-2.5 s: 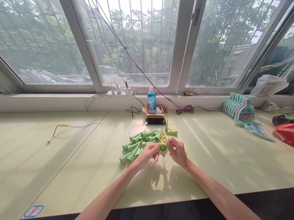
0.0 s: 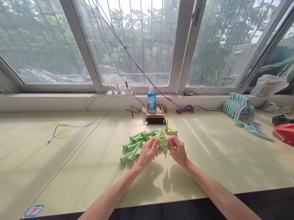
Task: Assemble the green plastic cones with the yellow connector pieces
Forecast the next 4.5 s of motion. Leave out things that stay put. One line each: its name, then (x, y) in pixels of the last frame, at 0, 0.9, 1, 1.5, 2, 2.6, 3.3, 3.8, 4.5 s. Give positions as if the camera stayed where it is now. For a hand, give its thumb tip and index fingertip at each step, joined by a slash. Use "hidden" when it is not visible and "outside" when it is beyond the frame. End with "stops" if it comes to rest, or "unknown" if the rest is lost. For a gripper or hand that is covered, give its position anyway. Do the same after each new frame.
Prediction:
left hand: (159, 140)/(161, 143) (160, 140)/(166, 154) (162, 143)/(165, 152) (166, 150)/(165, 143) (158, 139)/(159, 160) (163, 143)/(164, 156) (157, 138)/(160, 149) (157, 138)/(164, 160) (166, 149)/(166, 147)

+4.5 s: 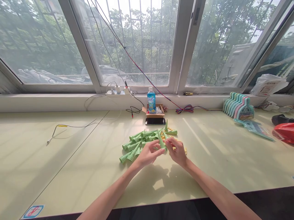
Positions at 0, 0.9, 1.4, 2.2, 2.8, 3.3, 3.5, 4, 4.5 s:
green plastic cone: (161, 142) (161, 145) (164, 150) (162, 143) (161, 145) (163, 148) (163, 148) (161, 143) (163, 142)
left hand: (166, 149)/(166, 147) (159, 140)/(163, 161) (164, 146)/(163, 153) (157, 138)/(160, 152) (159, 140)/(168, 158) (161, 143)/(165, 156) (162, 144)/(165, 155) (165, 150)/(164, 148) (160, 140)/(160, 149)

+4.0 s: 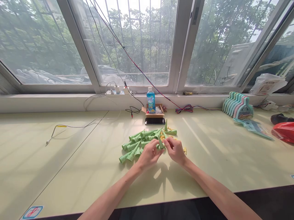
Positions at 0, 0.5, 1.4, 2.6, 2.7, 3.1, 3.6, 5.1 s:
left hand: (164, 149)/(164, 147) (159, 140)/(159, 149) (165, 148)/(161, 150) (160, 140)/(164, 155) (160, 141)/(164, 154) (165, 148)/(163, 151) (165, 147)/(164, 147) (162, 148)/(162, 147)

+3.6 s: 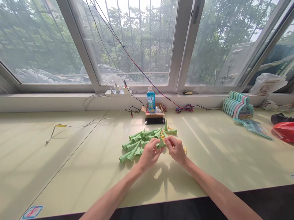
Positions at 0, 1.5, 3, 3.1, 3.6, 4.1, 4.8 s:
left hand: (165, 147)/(164, 147) (162, 148)/(162, 146) (163, 146)/(160, 153) (164, 147)/(160, 152) (164, 149)/(163, 150) (164, 148)/(166, 146) (163, 148)/(165, 146)

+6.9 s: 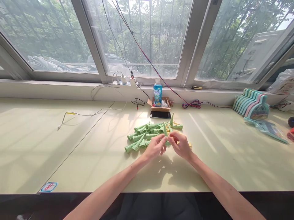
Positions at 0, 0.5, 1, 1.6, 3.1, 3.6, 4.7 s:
green plastic cone: (166, 135) (166, 134) (166, 134) (166, 135) (165, 137) (166, 139) (164, 143)
left hand: (169, 137)/(169, 143) (168, 136)/(168, 142) (167, 136)/(167, 142) (167, 136)/(167, 143) (167, 141)/(165, 142) (167, 143)/(164, 145) (177, 163)/(168, 167)
right hand: (168, 137)/(170, 141) (164, 141)/(171, 144) (163, 144)/(170, 150) (163, 144)/(171, 150) (170, 132)/(168, 135) (170, 131)/(167, 132) (169, 130)/(168, 132)

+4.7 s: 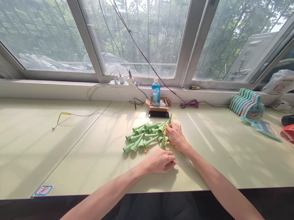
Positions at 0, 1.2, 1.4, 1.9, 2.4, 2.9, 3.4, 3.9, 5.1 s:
green plastic cone: (163, 143) (163, 143) (163, 143) (160, 146) (156, 149) (153, 152) (159, 148) hidden hidden
yellow connector piece: (146, 150) (146, 150) (146, 150) hidden hidden hidden hidden (166, 133) (169, 132)
right hand: (168, 130)/(166, 132) (168, 126)/(168, 130) (171, 125)/(171, 128) (141, 141)/(143, 149) (138, 143)/(141, 151) (149, 135)/(152, 141) (166, 128)/(166, 134) (166, 131)/(166, 136) (172, 127)/(171, 132)

